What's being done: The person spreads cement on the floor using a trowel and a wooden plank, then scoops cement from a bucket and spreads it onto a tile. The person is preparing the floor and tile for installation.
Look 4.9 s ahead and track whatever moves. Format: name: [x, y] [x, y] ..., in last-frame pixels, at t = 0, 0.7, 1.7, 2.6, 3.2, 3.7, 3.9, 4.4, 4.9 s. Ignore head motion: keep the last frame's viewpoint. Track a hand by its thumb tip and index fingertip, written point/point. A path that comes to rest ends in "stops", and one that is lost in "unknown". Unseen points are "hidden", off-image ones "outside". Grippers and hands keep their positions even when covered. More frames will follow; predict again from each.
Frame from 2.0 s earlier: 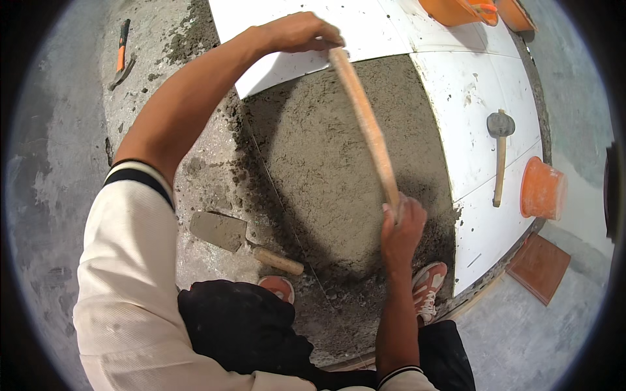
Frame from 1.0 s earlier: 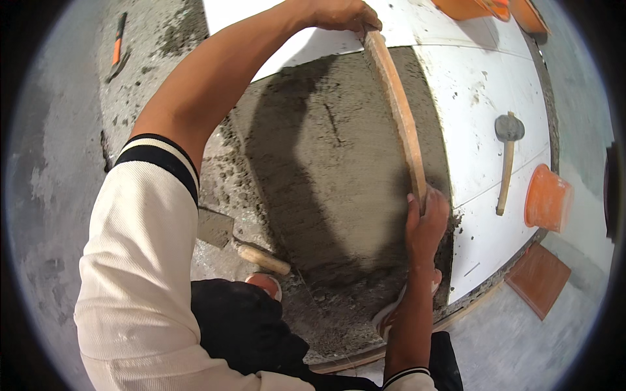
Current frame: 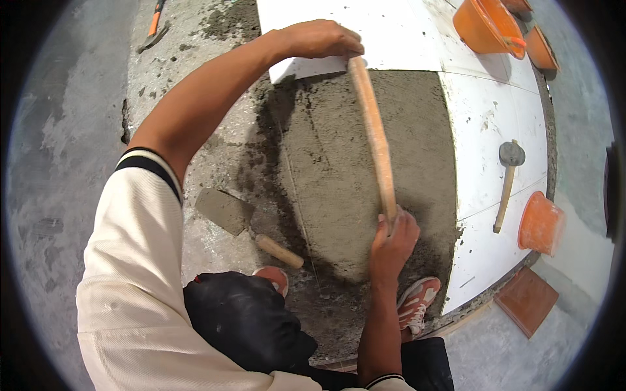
long wooden plank: [377, 139] [333, 149] [110, 140] [99, 142] [88, 145] [96, 139] [92, 145] [82, 163] [79, 163]
trowel with wooden handle: [247, 229] [247, 229] [249, 227] [326, 173] [408, 134] [423, 164] [381, 134] [325, 121] [335, 136]
left hand: [352, 52]/[363, 52] [299, 56]/[315, 53] [63, 65]/[71, 43] unknown
right hand: [383, 218]/[399, 207] [349, 229]/[365, 215] [269, 256]/[279, 241] [334, 208]/[348, 189] [394, 173]/[413, 153] [420, 189]/[431, 177] [399, 170]/[410, 156] [344, 144]/[355, 122] [350, 174]/[361, 148]

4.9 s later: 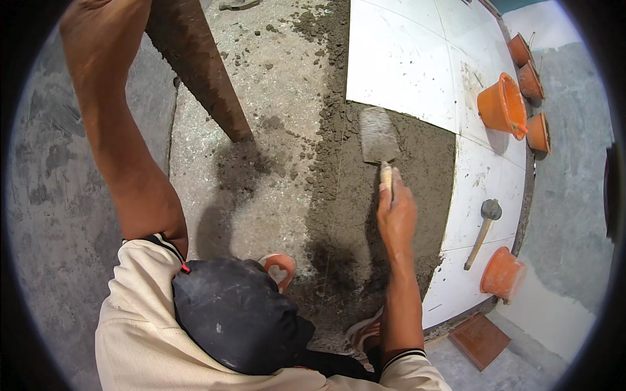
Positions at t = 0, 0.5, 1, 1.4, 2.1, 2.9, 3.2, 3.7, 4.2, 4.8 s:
long wooden plank: [199, 64] [200, 68] [198, 68] [200, 70] [199, 65] [198, 62] [190, 68] [200, 60] [179, 69] [182, 68]
trowel with wooden handle: [381, 157] [379, 162] [375, 155] [374, 158] [372, 158] [374, 163] [391, 165] [415, 161] [420, 196] [413, 229]
right hand: [387, 188]/[398, 172] [385, 188]/[395, 173] [386, 186]/[396, 167] [382, 187]/[392, 169] [385, 181]/[383, 170] [381, 189]/[391, 175] [392, 194]/[402, 182] [406, 197]/[409, 183] [426, 240]/[436, 216] [426, 251]/[435, 232]

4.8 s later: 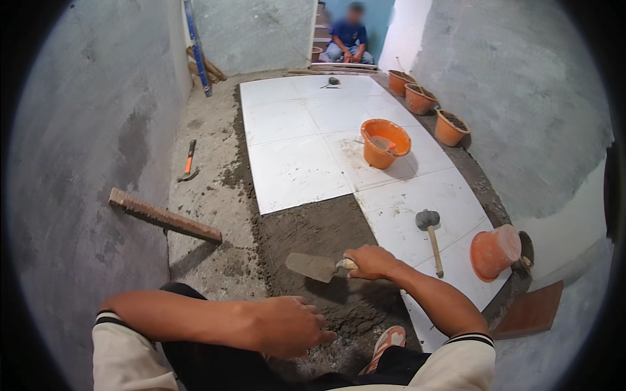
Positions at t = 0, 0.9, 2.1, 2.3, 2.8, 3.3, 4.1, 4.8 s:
trowel with wooden handle: [331, 267] [327, 278] [482, 223] [507, 241] [479, 183] [372, 150] [328, 232] [467, 210]
right hand: [351, 276]/[352, 261] [352, 277]/[348, 268] [480, 219]/[477, 224] [510, 238]/[512, 241] [479, 179]/[477, 183] [363, 172]/[367, 175] [344, 255]/[349, 243] [460, 202]/[458, 207]

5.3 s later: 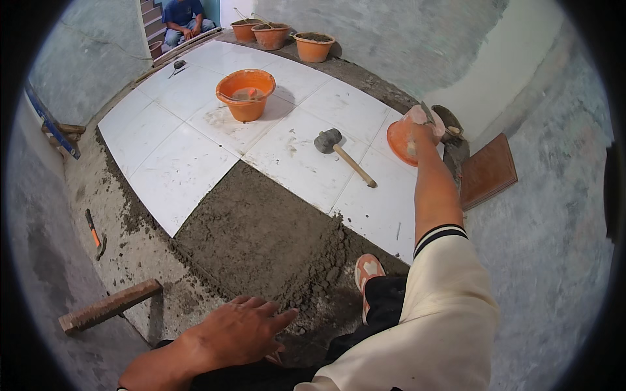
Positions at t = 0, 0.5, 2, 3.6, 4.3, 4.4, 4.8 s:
trowel with wooden handle: [421, 117] [371, 97] [354, 84] [283, 55] [401, 91] [443, 113] [450, 120]
right hand: [412, 123]/[418, 127] [363, 98]/[367, 103] [341, 88]/[344, 90] [282, 72]/[285, 74] [390, 99]/[395, 98] [429, 115]/[434, 116] [441, 125]/[442, 127]

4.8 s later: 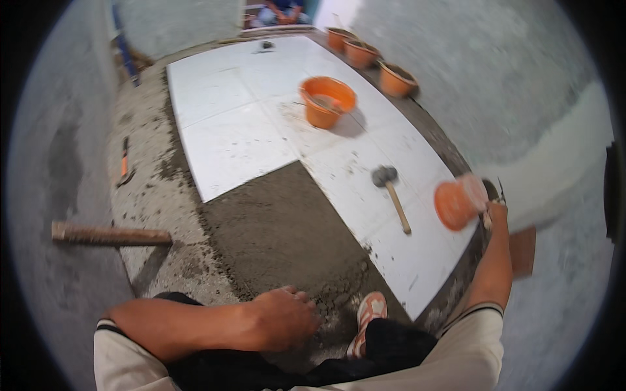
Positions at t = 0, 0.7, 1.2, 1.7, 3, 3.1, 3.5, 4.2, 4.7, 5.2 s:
trowel with wooden handle: [496, 198] [297, 247] [294, 244] [296, 251] [299, 235] [291, 231] [255, 205] [242, 198] [277, 179] [281, 209]
left hand: [299, 341]/[308, 321] [289, 342]/[301, 325] [282, 348]/[302, 324] [290, 341]/[302, 327] [298, 362]/[299, 345] [298, 361]/[300, 344] [301, 352]/[304, 331] [288, 329]/[296, 300] [288, 324]/[299, 293] [296, 329]/[303, 303]
right hand: [487, 200]/[487, 202] [312, 278]/[315, 257] [309, 278]/[315, 262] [312, 282]/[319, 267] [304, 261]/[311, 250] [298, 247]/[306, 238] [265, 205]/[271, 191] [249, 190]/[254, 182] [282, 170]/[287, 164] [290, 214]/[297, 207]

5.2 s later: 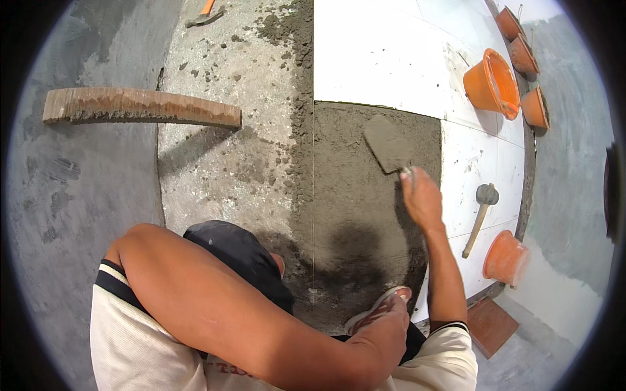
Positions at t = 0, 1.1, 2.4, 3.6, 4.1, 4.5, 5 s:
trowel with wooden handle: [397, 162] [402, 154] [354, 147] [443, 166] [439, 210] [421, 287] [399, 284]
left hand: [378, 355]/[393, 323] [360, 362]/[371, 333] [356, 366]/[366, 340] [362, 355]/[372, 330] [355, 363]/[369, 339] [347, 375]/[358, 355] [357, 380]/[369, 359]
right hand: [405, 177]/[413, 172] [401, 164]/[406, 168] [371, 150]/[379, 153] [454, 170]/[450, 179] [448, 214]/[446, 223] [419, 295]/[422, 298] [401, 293]/[401, 300]

